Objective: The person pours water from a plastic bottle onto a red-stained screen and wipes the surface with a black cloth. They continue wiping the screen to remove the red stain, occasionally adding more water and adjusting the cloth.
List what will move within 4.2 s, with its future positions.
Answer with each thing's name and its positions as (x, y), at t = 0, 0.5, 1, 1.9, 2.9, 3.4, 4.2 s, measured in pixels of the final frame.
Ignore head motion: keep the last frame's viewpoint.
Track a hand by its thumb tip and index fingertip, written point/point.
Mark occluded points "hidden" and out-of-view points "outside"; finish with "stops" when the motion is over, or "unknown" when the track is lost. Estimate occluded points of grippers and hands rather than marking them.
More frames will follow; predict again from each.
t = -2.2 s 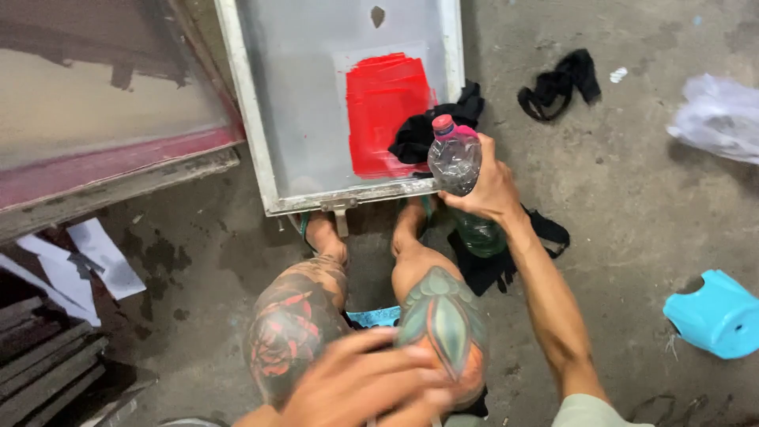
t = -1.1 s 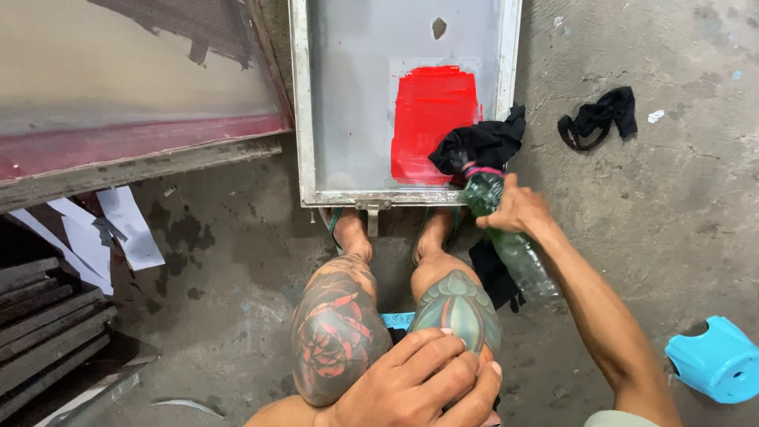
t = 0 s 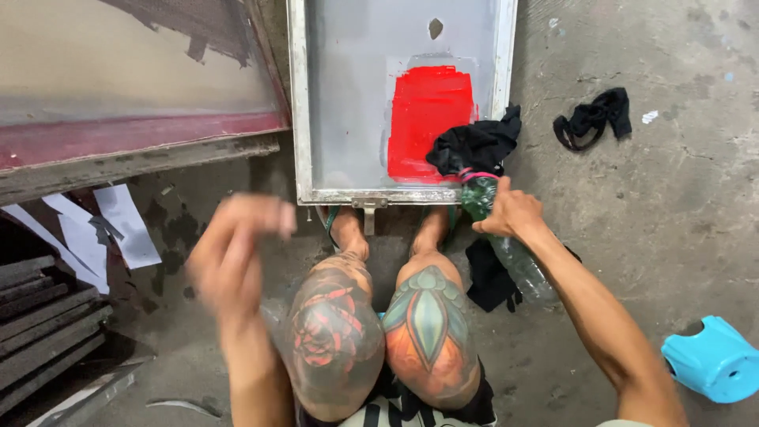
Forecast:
clear plastic bottle with red cap: (505, 237) (493, 241) (493, 239) (490, 233) (586, 197) stops
metal-framed screen with red stain: (400, 78) (400, 71) (409, 70) (383, 61) (390, 59) stops
black cloth with red stains: (474, 145) (474, 145) (474, 145) (474, 145) (474, 145) (480, 135) (463, 68)
left hand: (256, 243)/(271, 244) (316, 139)/(303, 155) (314, 140)/(302, 156) (305, 144)/(297, 164) stops
right hand: (471, 227)/(502, 189) (464, 234)/(498, 202) (467, 224)/(504, 193) (466, 213)/(505, 187) (549, 196)/(568, 207) (439, 158)/(439, 135) (393, 84)/(416, 49)

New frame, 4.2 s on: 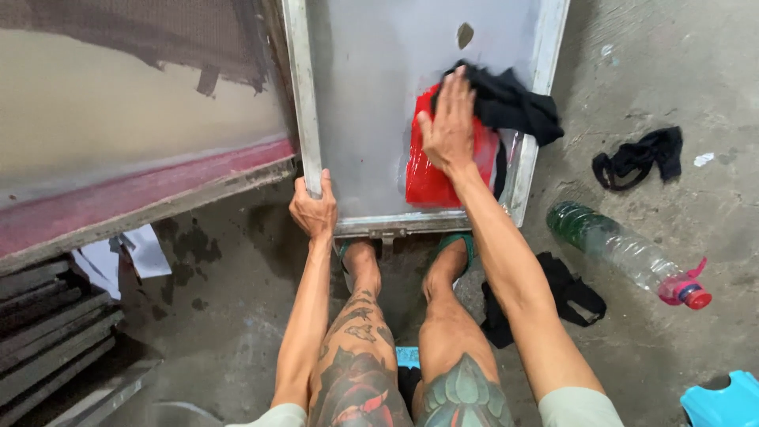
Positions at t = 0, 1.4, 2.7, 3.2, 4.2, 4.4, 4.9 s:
black cloth with red stains: (503, 103) (472, 133) (457, 144) (502, 154) (464, 172) (480, 145) (506, 83)
right hand: (422, 109)/(452, 74) (425, 151)/(414, 136) (434, 172)/(422, 167) (473, 182)/(460, 172) (462, 137)/(459, 126) (495, 142)/(498, 119) (445, 97)/(493, 84)

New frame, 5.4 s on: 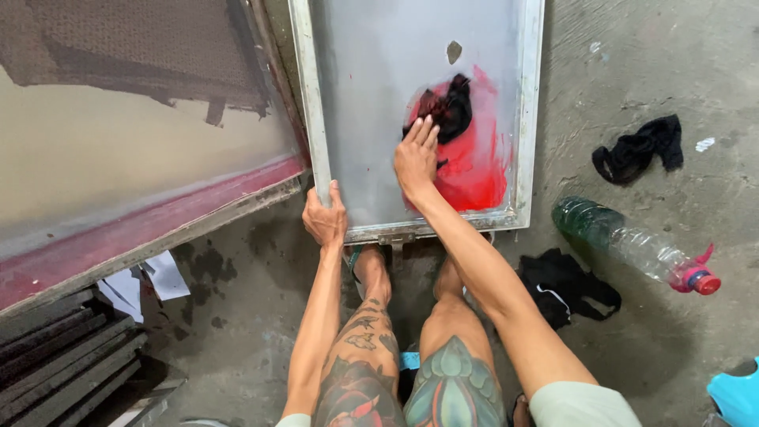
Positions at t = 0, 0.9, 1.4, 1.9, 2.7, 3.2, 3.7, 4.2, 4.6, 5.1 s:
black cloth with red stains: (445, 111) (495, 80) (430, 98) (437, 107) (468, 164) (484, 120) (475, 128) (486, 124) (480, 196) (427, 192)
right hand: (411, 143)/(422, 120) (486, 96)/(493, 63) (428, 111)/(411, 89) (426, 113)/(413, 104) (479, 162)/(468, 151) (464, 139)/(479, 118) (471, 132)/(465, 118) (485, 122)/(485, 109) (484, 198)/(489, 196) (446, 192)/(442, 188)

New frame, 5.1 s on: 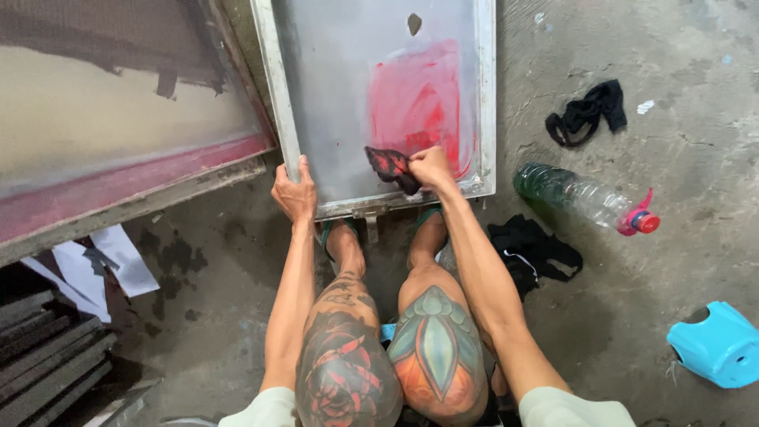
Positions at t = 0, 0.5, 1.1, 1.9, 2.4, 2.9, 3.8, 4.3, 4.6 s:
metal-framed screen with red stain: (378, 77) (381, 76) (375, 66) (365, 58) (360, 65) (370, 55) (396, 7) stops
black cloth with red stains: (393, 167) (434, 153) (400, 157) (516, 54) (552, 14) stops
black cloth with long thin strip: (587, 113) (587, 113) (587, 113) (587, 113) (594, 107) (563, 106) (510, 151) (496, 151) (467, 145)
left hand: (304, 159)/(296, 169) (296, 158)/(296, 166) (298, 162)/(292, 167) (287, 165)/(284, 171) (287, 167)/(285, 174) (304, 162)/(282, 148) (496, 161)/(484, 156) (479, 121)/(476, 126) (465, 120)/(457, 110)
right hand: (412, 167)/(408, 164) (452, 143)/(464, 126) (408, 157)/(397, 145) (527, 55)/(532, 45) (543, 121)/(559, 113) (554, 111)/(559, 108) (527, 123)/(533, 122) (477, 133)/(488, 136) (484, 127)/(492, 132)

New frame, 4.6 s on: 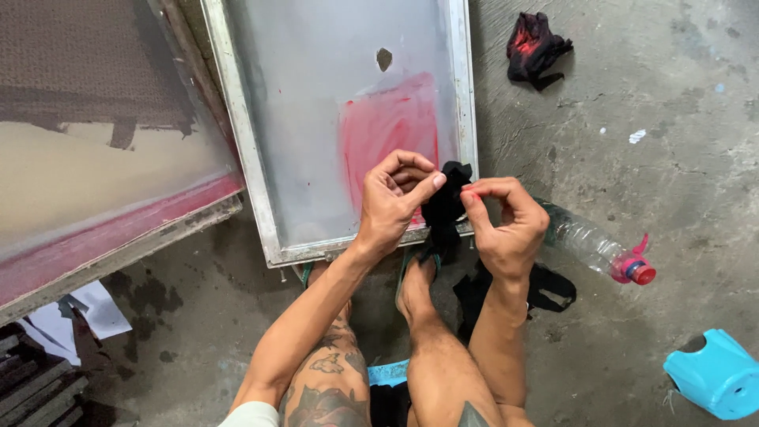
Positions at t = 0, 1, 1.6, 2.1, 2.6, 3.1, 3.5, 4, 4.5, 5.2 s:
clear plastic bottle with red cap: (584, 241) (584, 241) (584, 241) (584, 241) (584, 241) (584, 241) (584, 241) (584, 241) (584, 233) (531, 207)
black cloth with long thin strip: (446, 202) (427, 172) (389, 207) (384, 178) (190, 258) (277, 230) (376, 204) (395, 168) stops
left hand: (442, 178)/(434, 166) (345, 138)/(336, 132) (250, 121)/(251, 116) (350, 193)/(318, 159) (95, 265)/(152, 256) (328, 208)/(322, 221) (382, 190)/(367, 210) (401, 190)/(396, 177) (388, 213)/(393, 197) (352, 217)/(360, 203)
right hand: (462, 191)/(470, 196) (563, 177)/(552, 176) outside (513, 174)/(513, 144) (523, 171)/(525, 166) (533, 157)/(531, 149) (505, 167)/(520, 151) (517, 168)/(536, 156) (568, 248)/(645, 273) (507, 217)/(524, 168)

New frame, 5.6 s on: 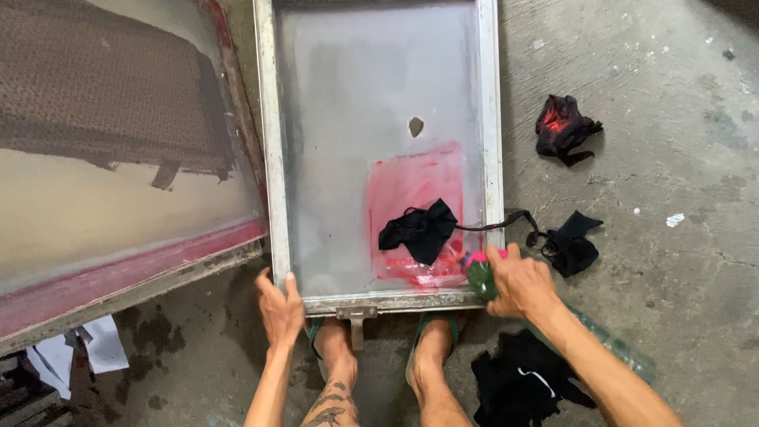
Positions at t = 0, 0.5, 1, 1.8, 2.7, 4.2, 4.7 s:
clear plastic bottle with red cap: (561, 320) (570, 332) (557, 332) (620, 318) stops
black cloth with long thin strip: (420, 230) (420, 230) (420, 230) (420, 230) (440, 229) (426, 259) (454, 243)
left hand: (289, 278)/(273, 274) (281, 266)/(282, 270) (279, 263)/(285, 274) (276, 263)/(281, 276) (280, 260)/(283, 271) stops
right hand: (494, 313)/(489, 261) (500, 285)/(490, 268) (493, 321)/(492, 265) (615, 315)/(698, 342) (387, 264)/(418, 226) (424, 267)/(431, 248) (431, 274)/(442, 255)

